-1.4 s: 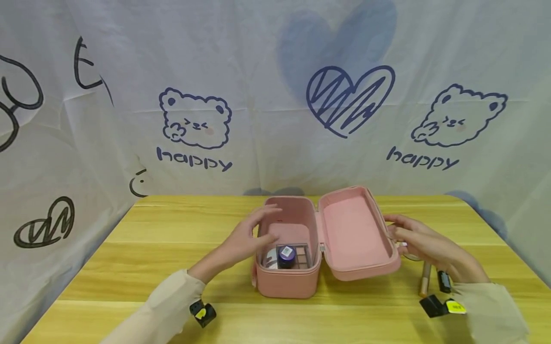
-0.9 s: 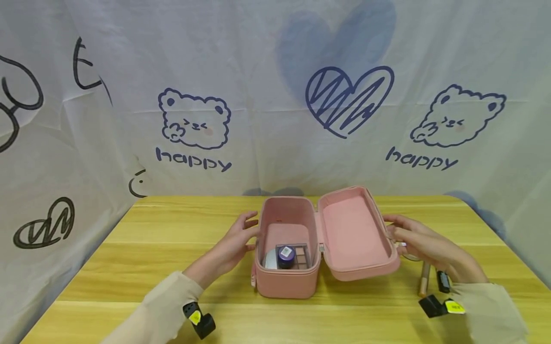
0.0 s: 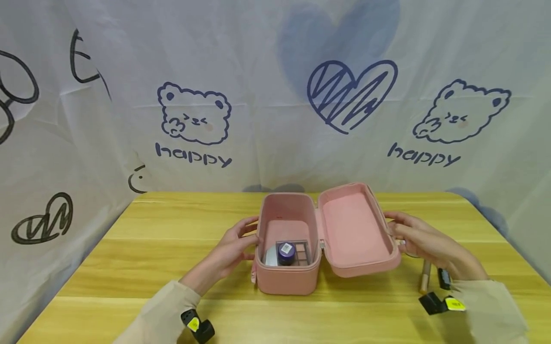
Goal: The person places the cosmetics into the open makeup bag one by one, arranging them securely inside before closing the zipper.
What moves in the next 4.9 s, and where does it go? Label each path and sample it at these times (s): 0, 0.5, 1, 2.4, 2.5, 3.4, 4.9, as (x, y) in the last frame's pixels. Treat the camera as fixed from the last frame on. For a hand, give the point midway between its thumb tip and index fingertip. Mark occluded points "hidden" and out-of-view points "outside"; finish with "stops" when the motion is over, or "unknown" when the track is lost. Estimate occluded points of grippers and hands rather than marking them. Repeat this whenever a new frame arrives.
pink makeup bag: (320, 241) (317, 242) (312, 242) (301, 242) stops
left hand: (259, 224) (256, 226) (251, 227) (241, 229) stops
right hand: (377, 217) (373, 217) (369, 218) (357, 218) (359, 216) (428, 191) (424, 235)

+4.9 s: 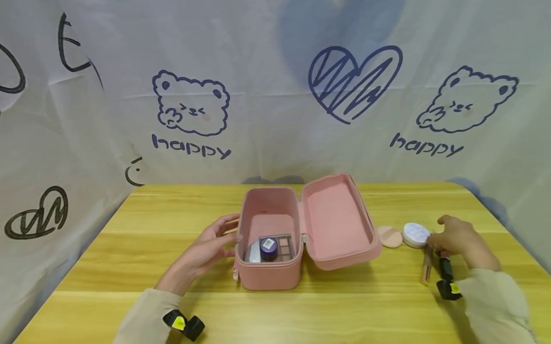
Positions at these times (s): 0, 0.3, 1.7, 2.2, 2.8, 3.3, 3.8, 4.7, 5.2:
slim brown and gold cosmetic tube: (428, 263) hidden hidden (442, 219) (425, 189) (390, 183) hidden (288, 202) (285, 205)

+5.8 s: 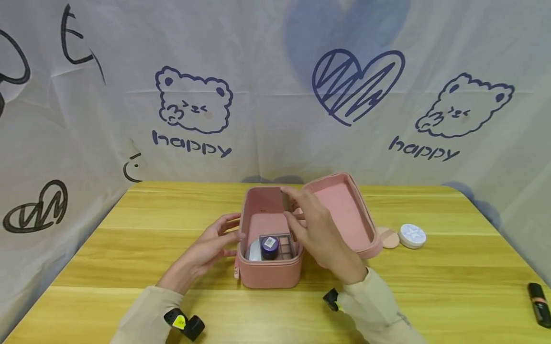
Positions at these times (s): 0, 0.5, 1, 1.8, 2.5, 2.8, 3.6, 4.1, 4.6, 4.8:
slim brown and gold cosmetic tube: (288, 216) (274, 196) (259, 189) (250, 208) (248, 215) (248, 218) (248, 219) (250, 224) (266, 231) (266, 231)
right hand: (281, 201) (267, 178) (253, 171) (245, 186) (246, 194) (248, 192) (254, 196) (250, 204) (255, 204) (258, 202)

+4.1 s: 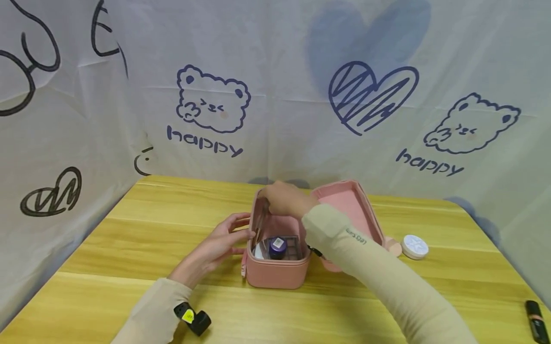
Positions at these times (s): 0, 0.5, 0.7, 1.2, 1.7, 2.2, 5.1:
slim brown and gold cosmetic tube: (259, 224) (275, 231) stops
right hand: (261, 204) (265, 205) (268, 202) (260, 194) (276, 179) (325, 167) unknown

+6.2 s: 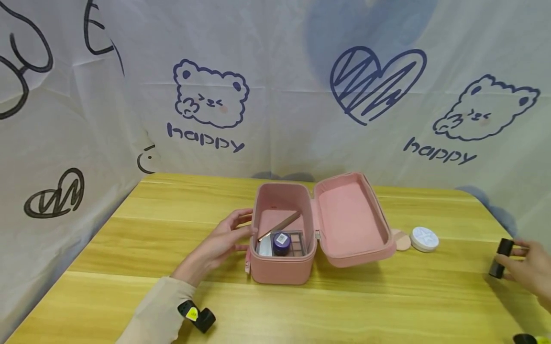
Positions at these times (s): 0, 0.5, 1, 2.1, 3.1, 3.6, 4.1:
black cosmetic stick: (501, 258) (483, 242) (463, 233) (422, 184) (342, 152) (299, 172) (292, 188)
right hand: (495, 245) (477, 230) (456, 225) (415, 177) (337, 147) (297, 166) (286, 182)

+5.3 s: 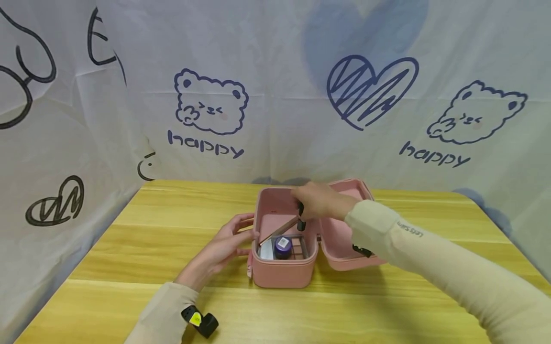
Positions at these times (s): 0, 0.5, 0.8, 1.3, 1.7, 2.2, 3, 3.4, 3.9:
black cosmetic stick: (301, 216) (304, 223) (303, 231) stops
right hand: (298, 210) (300, 213) (298, 212) (301, 205) (295, 197) (310, 179) (359, 168) (373, 168) (389, 173)

